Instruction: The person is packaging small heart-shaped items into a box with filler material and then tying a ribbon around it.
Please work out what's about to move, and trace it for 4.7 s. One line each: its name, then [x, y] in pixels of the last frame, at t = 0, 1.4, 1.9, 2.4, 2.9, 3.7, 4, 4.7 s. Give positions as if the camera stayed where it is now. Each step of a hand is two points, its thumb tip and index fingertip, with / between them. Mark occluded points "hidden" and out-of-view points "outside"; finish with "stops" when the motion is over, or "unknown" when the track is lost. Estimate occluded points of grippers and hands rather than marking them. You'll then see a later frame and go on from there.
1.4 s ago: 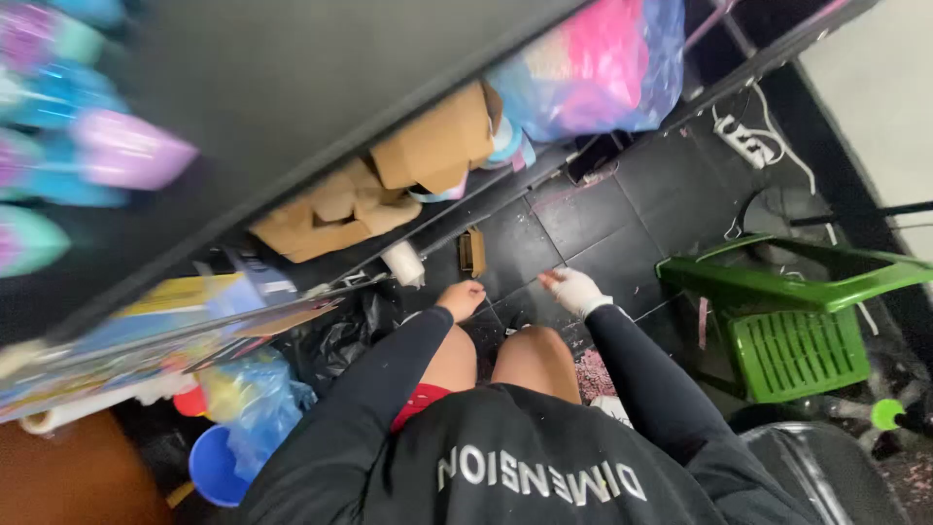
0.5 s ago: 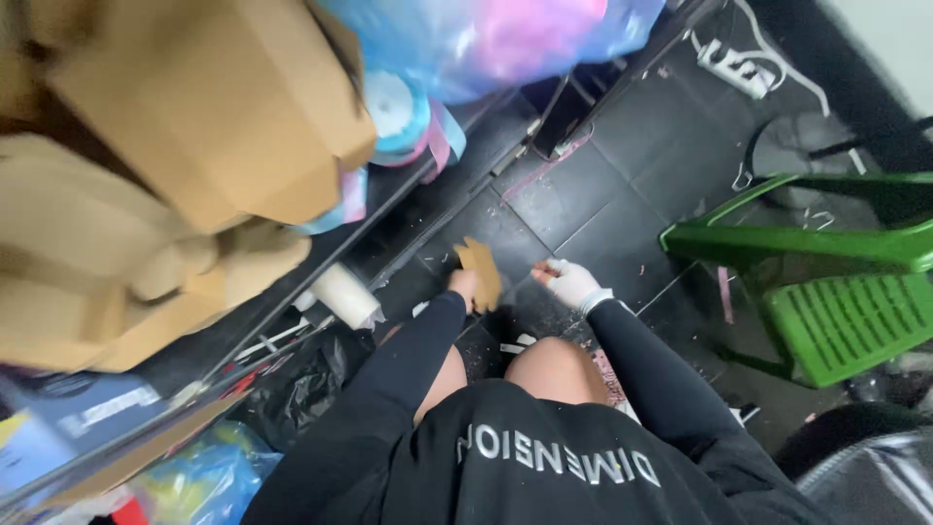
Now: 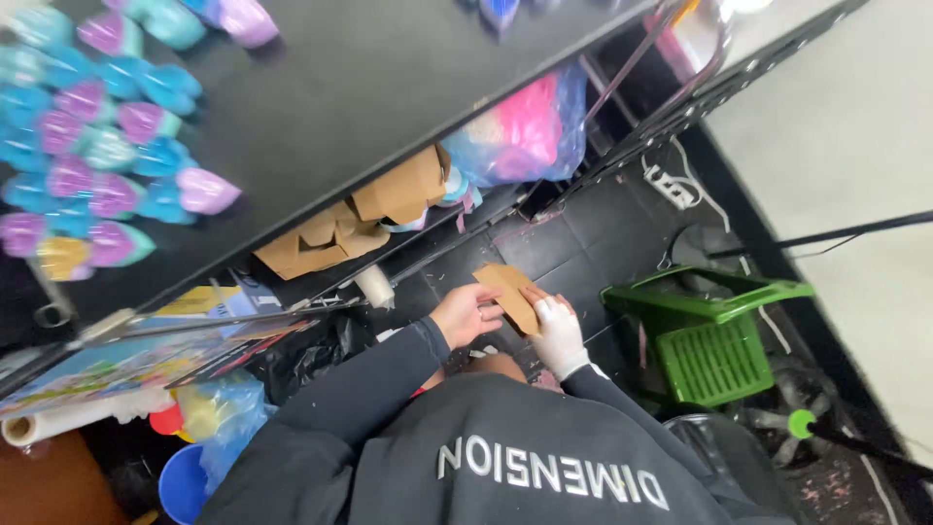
small brown cardboard box: [509, 296] [367, 272] [367, 226] [360, 216] [360, 231] [319, 225] [303, 216] [303, 216]
left hand: [487, 289]/[503, 289] [348, 367]/[296, 264] [330, 315]/[279, 240] [237, 370]/[148, 407] [248, 344]/[190, 325] [259, 371]/[215, 356] [274, 366]/[254, 364] [315, 332]/[328, 304]
right hand: [527, 319]/[525, 284] [439, 256]/[477, 154] [402, 249]/[378, 173] [400, 260]/[365, 136] [392, 275]/[361, 150] [348, 251]/[337, 168] [513, 236]/[502, 256] [514, 179]/[515, 159]

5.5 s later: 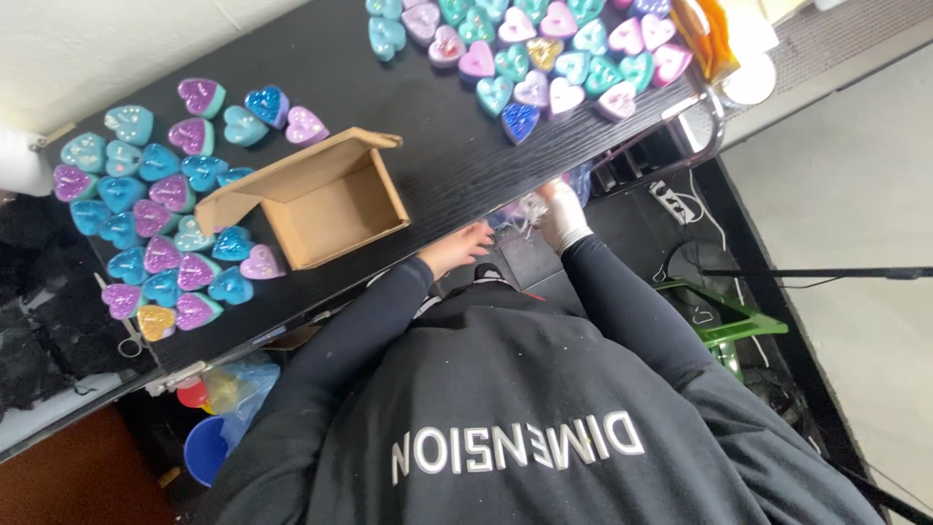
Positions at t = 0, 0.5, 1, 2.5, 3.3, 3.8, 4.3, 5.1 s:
bunch of white shredded paper: [525, 213] [546, 198] hidden [543, 190] [555, 198] [576, 212] [551, 207] [616, 201]
left hand: [483, 231]/[492, 233] [506, 185]/[516, 186] [492, 194]/[497, 199] [509, 188]/[504, 180] [532, 183]/[518, 152] [529, 184]/[519, 168] [524, 204]/[522, 185] [487, 183]/[511, 191]
right hand: [548, 179]/[534, 172] [547, 191]/[549, 180] [520, 146]/[500, 138] [542, 177]/[544, 155] [555, 182]/[549, 180] [567, 213]/[563, 209] [547, 203]/[543, 196] [609, 196]/[595, 184]

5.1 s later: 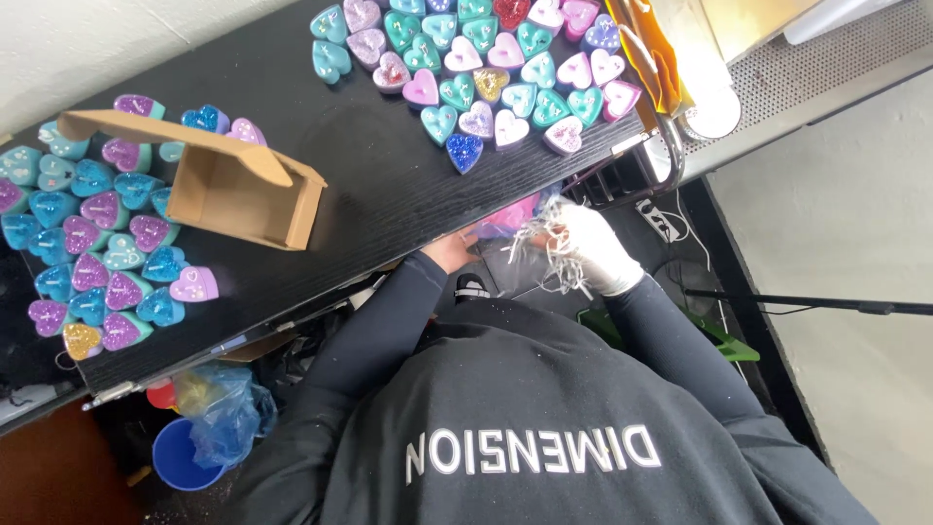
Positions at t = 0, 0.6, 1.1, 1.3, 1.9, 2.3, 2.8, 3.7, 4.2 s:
small brown cardboard box: [243, 191] [243, 191] [264, 192] [278, 188] [218, 189] stops
bunch of white shredded paper: [554, 242] [498, 264] [409, 240] [411, 221] [305, 206] [366, 233] [327, 218] [324, 238] [321, 257]
left hand: [453, 207]/[479, 213] [431, 328]/[446, 302] [297, 257]/[297, 229] [327, 246]/[343, 225] [335, 274]/[329, 190] [363, 268]/[379, 245] [328, 239]/[314, 222] [324, 245]/[311, 236] [328, 259]/[314, 250]
right hand: [546, 237]/[535, 223] [486, 249]/[486, 235] [407, 237]/[408, 226] [402, 214]/[400, 204] [305, 241]/[281, 199] [352, 256]/[328, 231] [335, 244]/[322, 187] [383, 275]/[328, 228] [323, 318]/[289, 162]

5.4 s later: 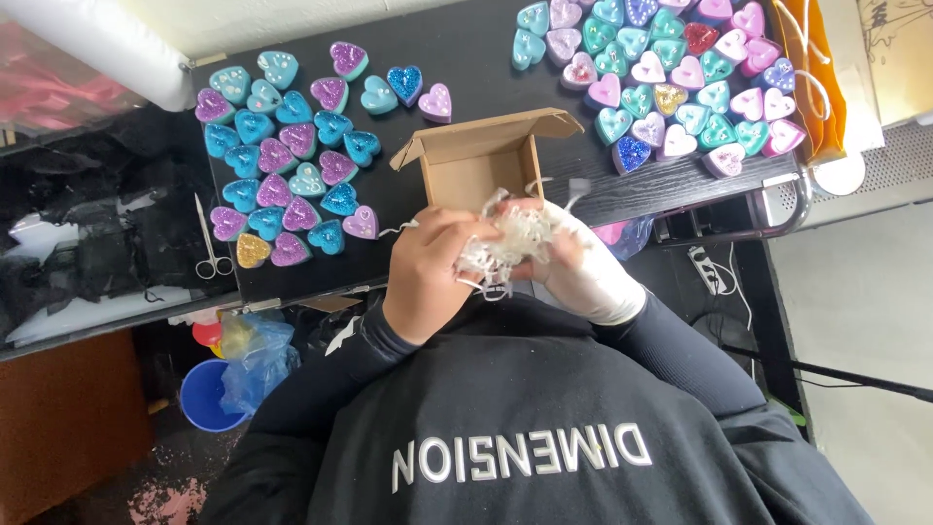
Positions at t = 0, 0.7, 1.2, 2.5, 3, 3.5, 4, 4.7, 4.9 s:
bunch of white shredded paper: [507, 244] [475, 164] [479, 184] [475, 182] [472, 183] [484, 191] [485, 189] [489, 181] [492, 180]
left hand: [493, 262]/[491, 238] [459, 205]/[467, 194] [461, 229]/[461, 209] [490, 246]/[474, 208] [493, 251]/[466, 212] [495, 251]/[473, 208] [498, 265]/[469, 226] [491, 246]/[471, 211] [497, 234]/[489, 210]
right hand: [540, 231]/[506, 212] [509, 191]/[491, 177] [507, 235]/[501, 193] [508, 251]/[495, 200] [507, 257]/[491, 202] [510, 254]/[499, 206] [518, 249]/[516, 208] [530, 235]/[552, 199] [529, 251]/[570, 196]

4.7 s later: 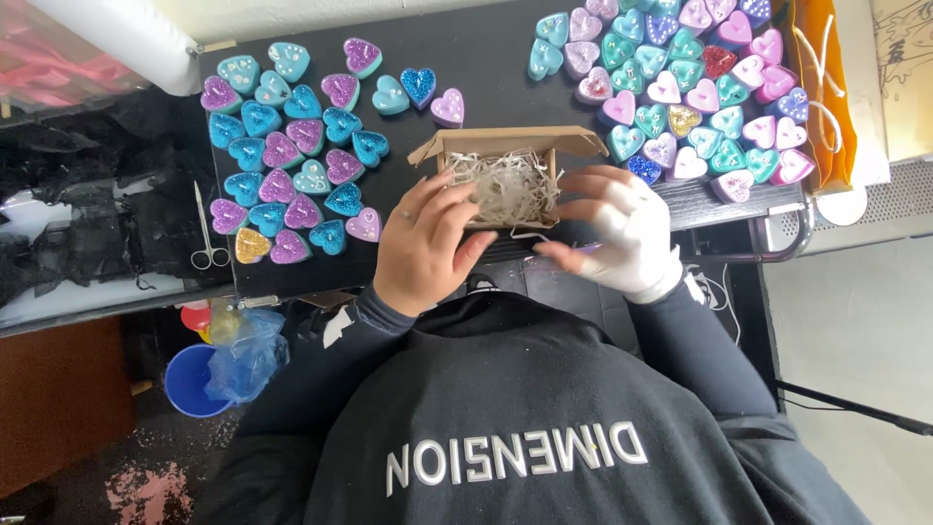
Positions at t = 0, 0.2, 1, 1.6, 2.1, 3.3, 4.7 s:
bunch of white shredded paper: [501, 187] [504, 186] [497, 186] [477, 179] [496, 186] [478, 183] [481, 166]
left hand: [500, 252]/[481, 216] [505, 241]/[498, 216] [498, 236]/[504, 209] [493, 244]/[478, 211] [494, 248]/[488, 214] [481, 236]/[462, 195] [468, 227]/[456, 199]
right hand: [540, 244]/[564, 210] [536, 259]/[581, 207] [560, 223]/[573, 220] [496, 215]/[496, 201] [551, 218]/[569, 213] [530, 206]/[501, 184] [487, 212]/[501, 205]

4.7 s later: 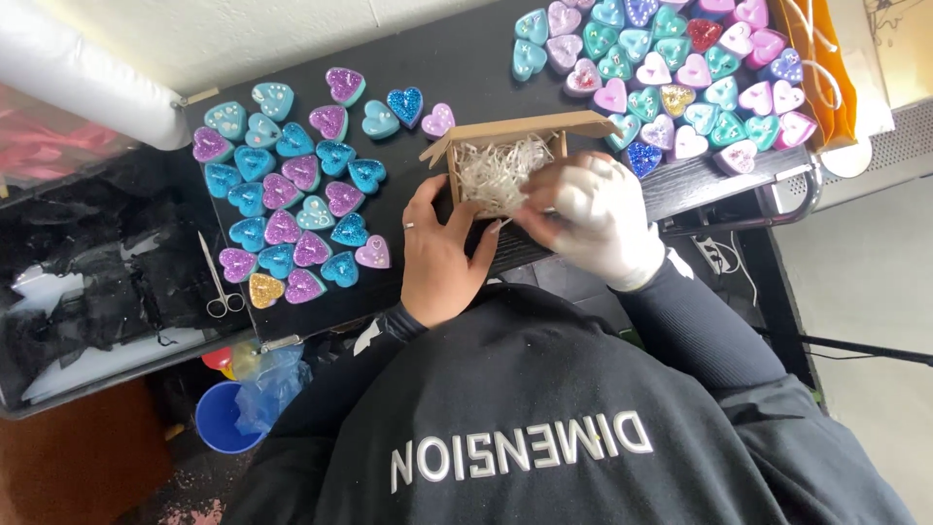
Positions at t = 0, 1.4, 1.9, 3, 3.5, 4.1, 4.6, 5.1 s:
small brown cardboard box: [507, 165] [512, 164] [512, 164] [512, 164] [512, 164] [518, 152] [517, 151] [490, 153]
bunch of white shredded paper: [503, 171] [498, 165] [509, 170] [508, 173] [508, 169] [520, 161] [517, 158] [491, 161]
left hand: [492, 231]/[477, 204] [523, 251]/[507, 207] [524, 250]/[507, 211] [518, 245]/[499, 204] [502, 235]/[491, 196] [428, 293]/[432, 291] [152, 303]/[128, 297] [56, 300]/[56, 310]
right hand: [514, 214]/[528, 206] [517, 244]/[514, 181] [534, 233]/[540, 208] [538, 246]/[557, 191] [518, 238]/[530, 181] [561, 197]/[569, 185] [555, 196]/[565, 177] [540, 203]/[556, 181]

